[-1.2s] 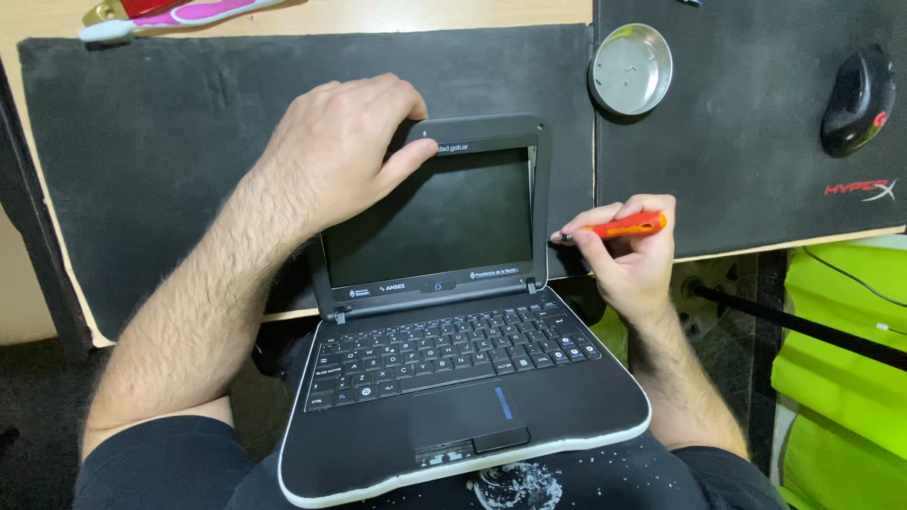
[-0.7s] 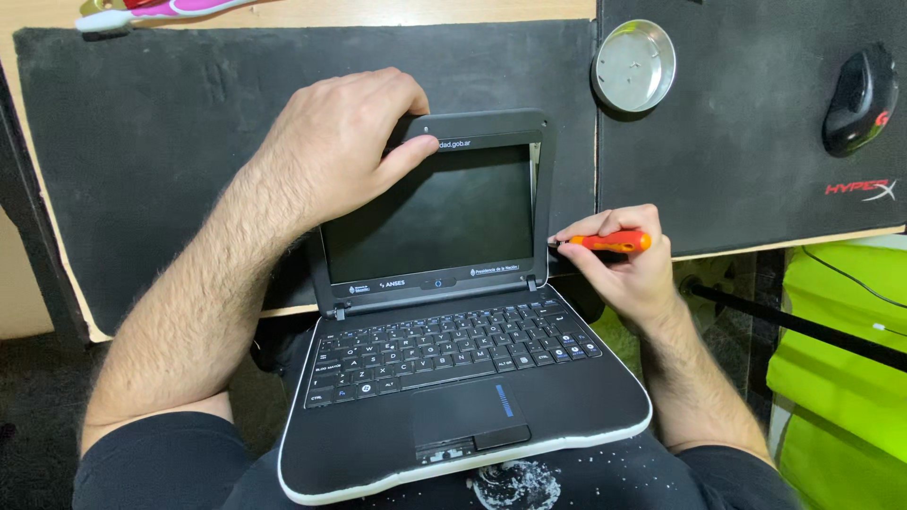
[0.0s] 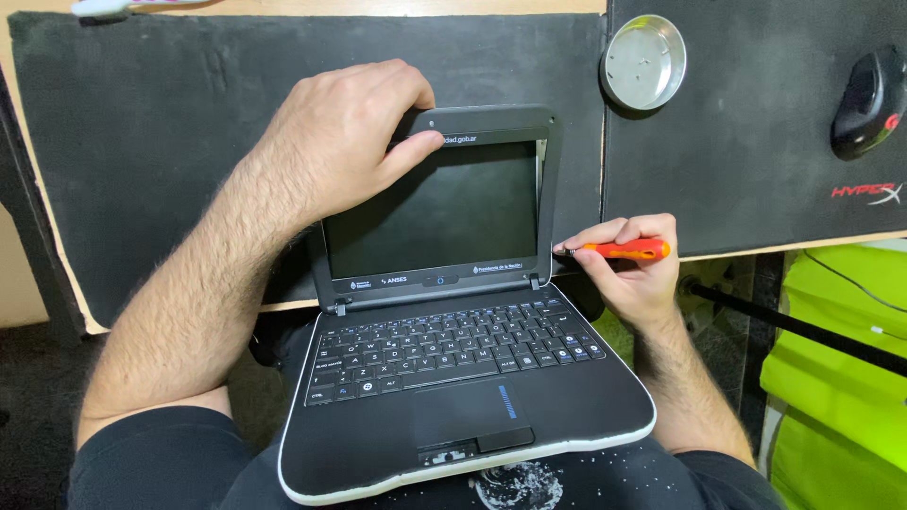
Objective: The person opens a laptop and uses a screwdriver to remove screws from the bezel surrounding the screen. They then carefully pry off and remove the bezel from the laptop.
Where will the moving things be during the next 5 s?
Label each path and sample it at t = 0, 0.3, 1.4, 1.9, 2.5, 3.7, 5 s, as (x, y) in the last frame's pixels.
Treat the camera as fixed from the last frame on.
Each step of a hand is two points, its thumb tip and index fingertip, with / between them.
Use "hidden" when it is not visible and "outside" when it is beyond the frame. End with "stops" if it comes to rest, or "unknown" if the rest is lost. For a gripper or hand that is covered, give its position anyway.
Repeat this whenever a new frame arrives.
orange-handled screwdriver: (621, 249) (606, 262) (376, 216) (364, 223) (415, 217) (608, 134) (608, 134)
black screen bezel: (435, 207) (434, 206) (425, 205) (424, 209) (423, 207) (425, 211) (166, 217)
left hand: (434, 136)/(415, 115) (436, 133)/(416, 115) (390, 134)/(421, 125) (392, 132)/(420, 122) (388, 127)/(421, 126) (271, 211)/(292, 186) (91, 339)/(79, 346)
right hand: (580, 250)/(626, 241) (558, 264)/(604, 251) (367, 242)/(394, 185) (357, 257)/(375, 195) (412, 246)/(421, 193) (589, 182)/(584, 162) (520, 198)/(518, 143)

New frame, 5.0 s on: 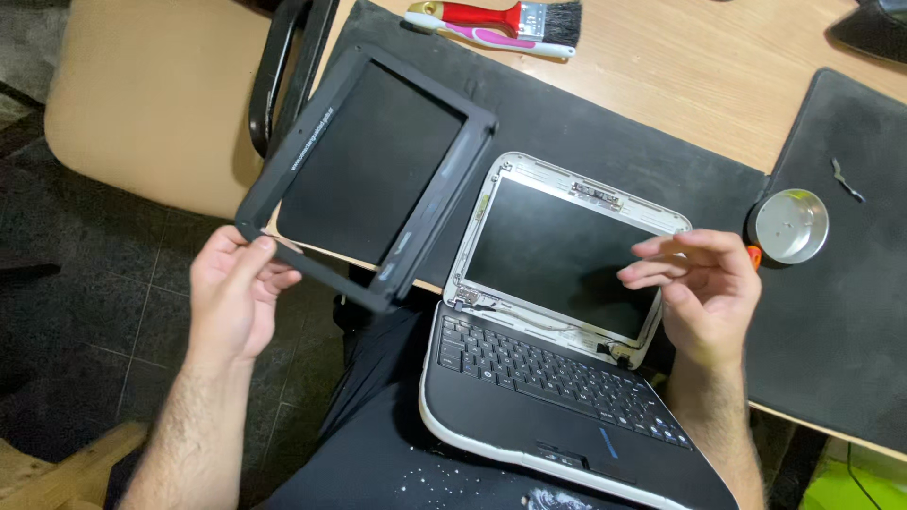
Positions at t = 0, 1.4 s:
black screen bezel: (368, 177) (407, 134)
left hand: (271, 240)/(260, 240) (381, 240)/(393, 235)
right hand: (667, 285)/(680, 243) (677, 296)/(696, 287)

